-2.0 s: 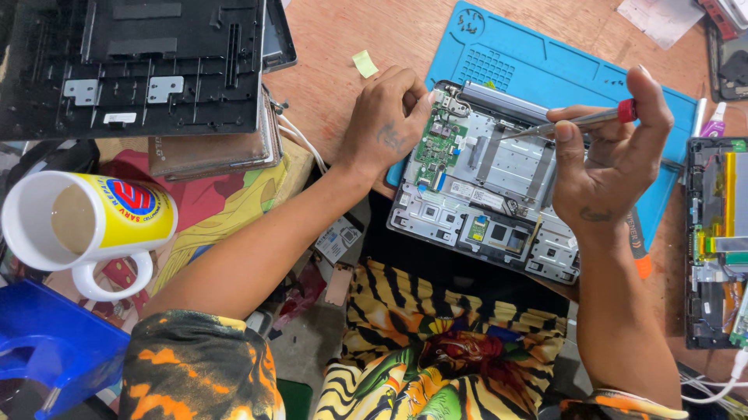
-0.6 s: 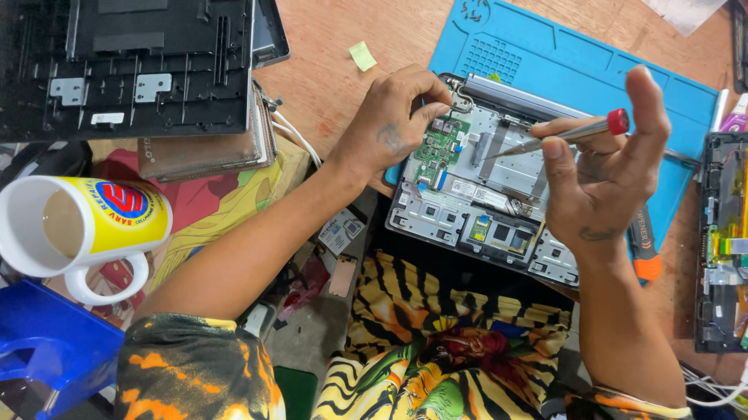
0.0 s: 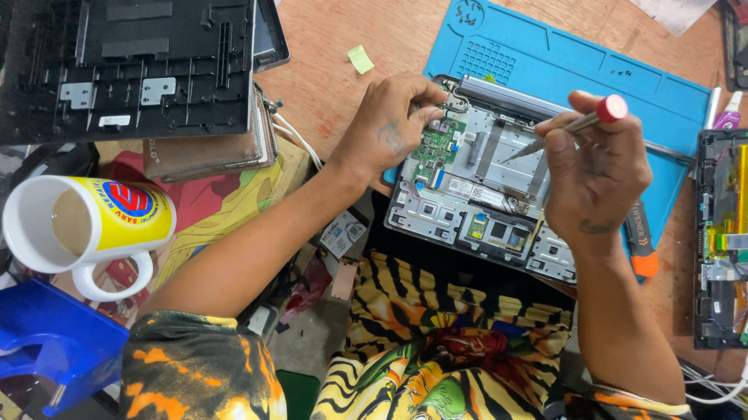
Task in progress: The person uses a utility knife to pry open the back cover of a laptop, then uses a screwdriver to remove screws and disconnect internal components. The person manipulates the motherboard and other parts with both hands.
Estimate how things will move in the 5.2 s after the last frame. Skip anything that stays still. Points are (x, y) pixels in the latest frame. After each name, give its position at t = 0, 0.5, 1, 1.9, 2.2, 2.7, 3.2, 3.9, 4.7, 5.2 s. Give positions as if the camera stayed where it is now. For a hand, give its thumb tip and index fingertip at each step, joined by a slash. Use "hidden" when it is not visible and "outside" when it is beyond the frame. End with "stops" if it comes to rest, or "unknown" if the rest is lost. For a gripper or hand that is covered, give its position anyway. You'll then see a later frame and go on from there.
silver screwdriver with red cap: (566, 131) (585, 129) (621, 111) (592, 116) (588, 114) (587, 115) (586, 114) (584, 117) (585, 112) (579, 115)
left hand: (443, 114)/(441, 101) (445, 117)/(431, 108) (445, 114)/(442, 105) (441, 107)/(457, 80) (441, 103)/(456, 83) (438, 97)/(453, 85) (438, 97)/(455, 84) (437, 100)/(454, 81) (439, 97)/(455, 79) (437, 97)/(449, 88)
right hand: (553, 130)/(579, 101) (568, 123)/(591, 101) (600, 108)/(606, 97) (561, 111)/(568, 109) (561, 109)/(567, 109) (560, 109)/(565, 108) stops

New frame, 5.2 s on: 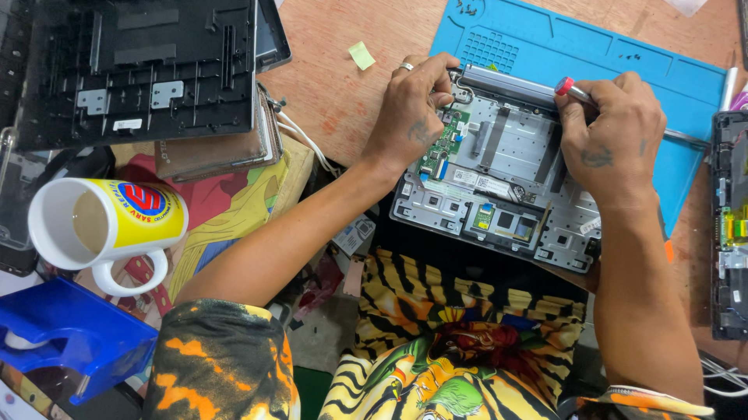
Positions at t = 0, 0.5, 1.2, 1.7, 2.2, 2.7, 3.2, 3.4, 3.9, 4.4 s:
silver screwdriver with red cap: (589, 103) (590, 104) (617, 68) (634, 72) stops
black and orange opener knife: hidden hidden hidden (655, 184) (655, 184) (655, 184) (655, 184) (655, 184) (655, 184) (712, 234)
left hand: (443, 91)/(454, 81) (439, 93)/(456, 77) (445, 84)/(461, 60) (441, 84)/(450, 74) (447, 88)/(456, 67) (445, 90)/(458, 59) (444, 89)/(457, 61) (449, 86)/(461, 56) (459, 79)/(461, 68) (458, 78)/(456, 77)
right hand: (566, 95)/(572, 91) (568, 97)/(573, 92) (612, 69)/(618, 54) (459, 113)/(446, 95) (455, 111)/(456, 97) (456, 103)/(455, 97) (464, 103)/(463, 84) (599, 85)/(602, 67) (655, 246)/(702, 215) (700, 250)/(743, 229)

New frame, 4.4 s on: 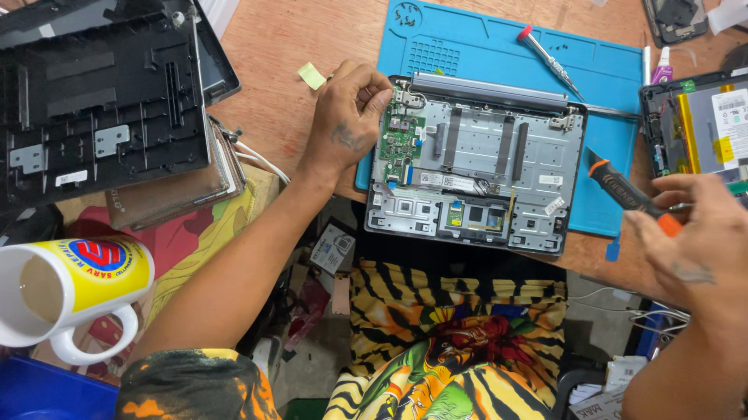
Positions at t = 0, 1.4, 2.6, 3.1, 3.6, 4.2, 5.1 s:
black and orange opener knife: (628, 195) (401, 92) (363, 117) (347, 167) (360, 171) (393, 80) (375, 121)
left hand: (391, 92)/(389, 92) (389, 106)/(386, 103) (390, 106)/(388, 101) (391, 105)/(387, 102) (388, 103)/(385, 101) (393, 106)/(385, 103) (385, 93)/(389, 69)
right hand: (636, 211)/(665, 186) (398, 127)/(399, 111) (384, 129)/(384, 113) (398, 155)/(376, 133) (392, 154)/(383, 127) (390, 120)/(403, 103) (391, 130)/(397, 122)

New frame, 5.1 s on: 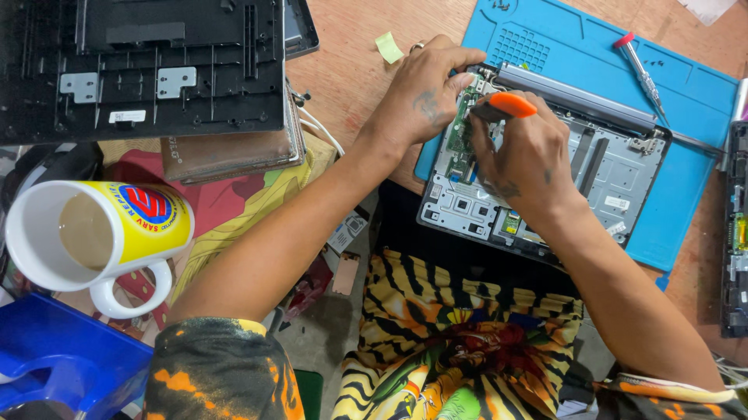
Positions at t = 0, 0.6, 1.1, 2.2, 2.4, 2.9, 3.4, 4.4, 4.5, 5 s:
black and orange opener knife: (500, 108) (471, 146) (464, 147) (558, 61) (546, 60) (533, 56) (520, 64) (454, 143) (449, 150) (433, 159)
right hand: (474, 119)/(485, 113) (474, 138)/(476, 118) (474, 128)/(477, 116) (490, 107)/(506, 101) (485, 105)/(500, 105) (476, 110)/(498, 98) (475, 114)/(489, 106) (475, 132)/(475, 120) (475, 133)/(474, 122) (471, 136)/(472, 127)

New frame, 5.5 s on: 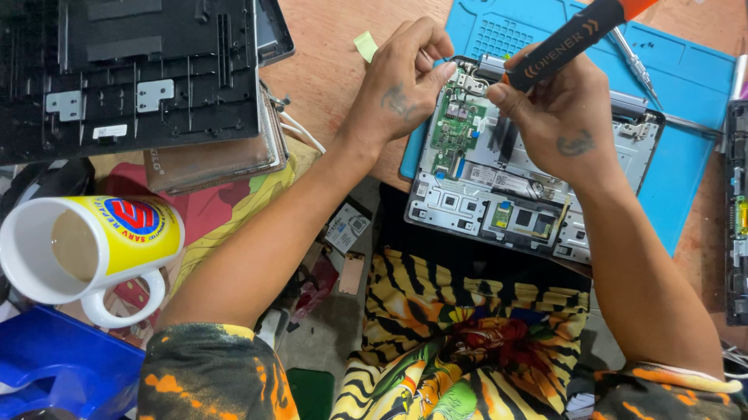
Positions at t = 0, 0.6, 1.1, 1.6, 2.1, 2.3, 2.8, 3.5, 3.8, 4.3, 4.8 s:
black and orange opener knife: (566, 44) (570, 42) (558, 58) (533, 52) (509, 105) (498, 123) (480, 139) (527, 90) (520, 68) (484, 121) (460, 154)
left hand: (454, 68)/(448, 55) (464, 86)/(452, 80) (466, 87)/(452, 83) (462, 88)/(446, 87) stops
right hand: (490, 90)/(513, 75) (501, 85)/(513, 65) (492, 91)/(497, 77) (475, 96)/(481, 84) (473, 112)/(473, 93) (469, 119)/(471, 100) (470, 142)/(463, 108) (475, 105)/(478, 91) (468, 101)/(468, 87) (467, 121)/(461, 98) (463, 148)/(449, 111)

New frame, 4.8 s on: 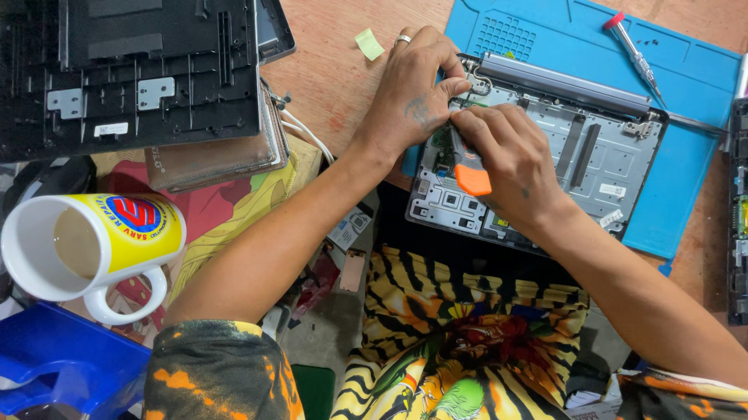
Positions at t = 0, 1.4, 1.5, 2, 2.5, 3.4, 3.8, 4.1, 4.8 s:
black and orange opener knife: (466, 157) (526, 86) (522, 96) (532, 73) (499, 136) (532, 94) (531, 81) (528, 76) (503, 127)
right hand: (470, 151)/(456, 114) (479, 106)/(481, 88) (479, 110)/(482, 89) (484, 106)/(484, 92) (477, 127)/(475, 109) (474, 111)/(481, 95) (471, 104)/(474, 89) (469, 104)/(469, 88) (472, 119)/(472, 101)

